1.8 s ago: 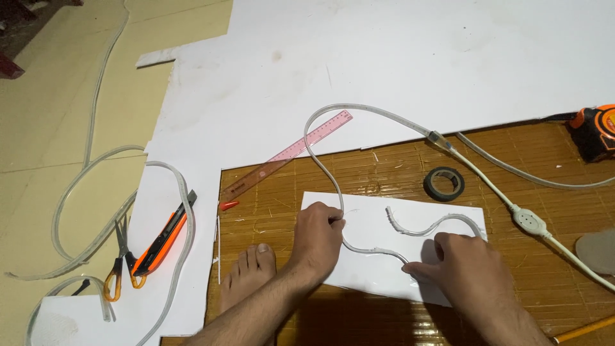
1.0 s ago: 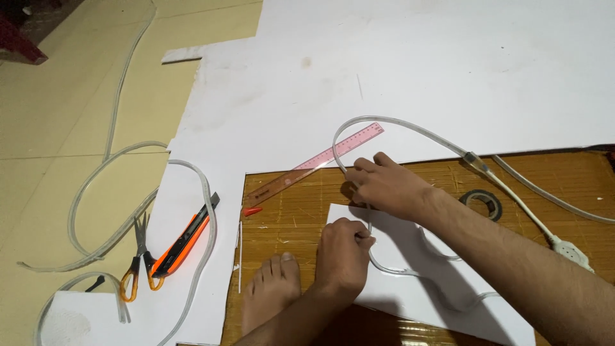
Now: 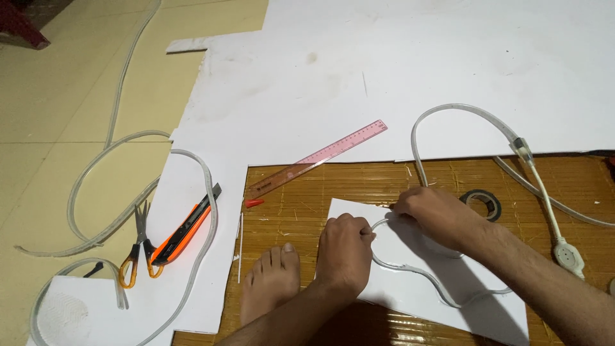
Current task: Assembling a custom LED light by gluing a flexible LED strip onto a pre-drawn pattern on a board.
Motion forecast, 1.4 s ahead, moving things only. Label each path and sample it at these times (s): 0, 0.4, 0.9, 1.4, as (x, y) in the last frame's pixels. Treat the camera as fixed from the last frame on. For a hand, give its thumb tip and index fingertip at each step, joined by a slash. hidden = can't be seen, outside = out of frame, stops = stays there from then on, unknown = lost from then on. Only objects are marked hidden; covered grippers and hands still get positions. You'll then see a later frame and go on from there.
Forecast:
left hand: (369, 236)/(367, 247) (369, 237)/(366, 248) (370, 237)/(373, 227) (358, 234)/(357, 220)
right hand: (409, 221)/(397, 220) (406, 224)/(397, 225) (415, 226)/(396, 222) (433, 213)/(419, 211)

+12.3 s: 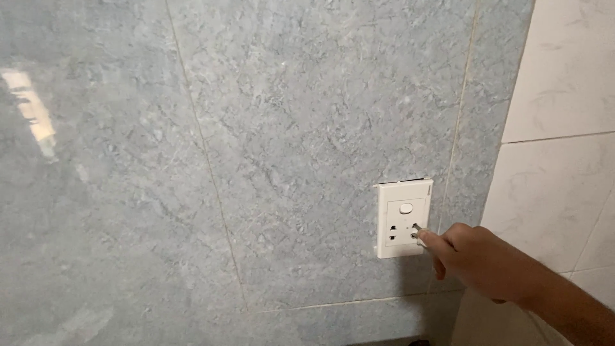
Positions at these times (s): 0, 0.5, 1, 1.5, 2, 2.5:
white power cord with controller and plug: (423, 237) (434, 280) (330, 237) (444, 172) (408, 148) (301, 241)
right hand: (451, 268)/(425, 244) (440, 289)/outside (332, 238)/(353, 276) (450, 173)/(461, 211) (407, 138)/(418, 176) (301, 248)/(327, 268)

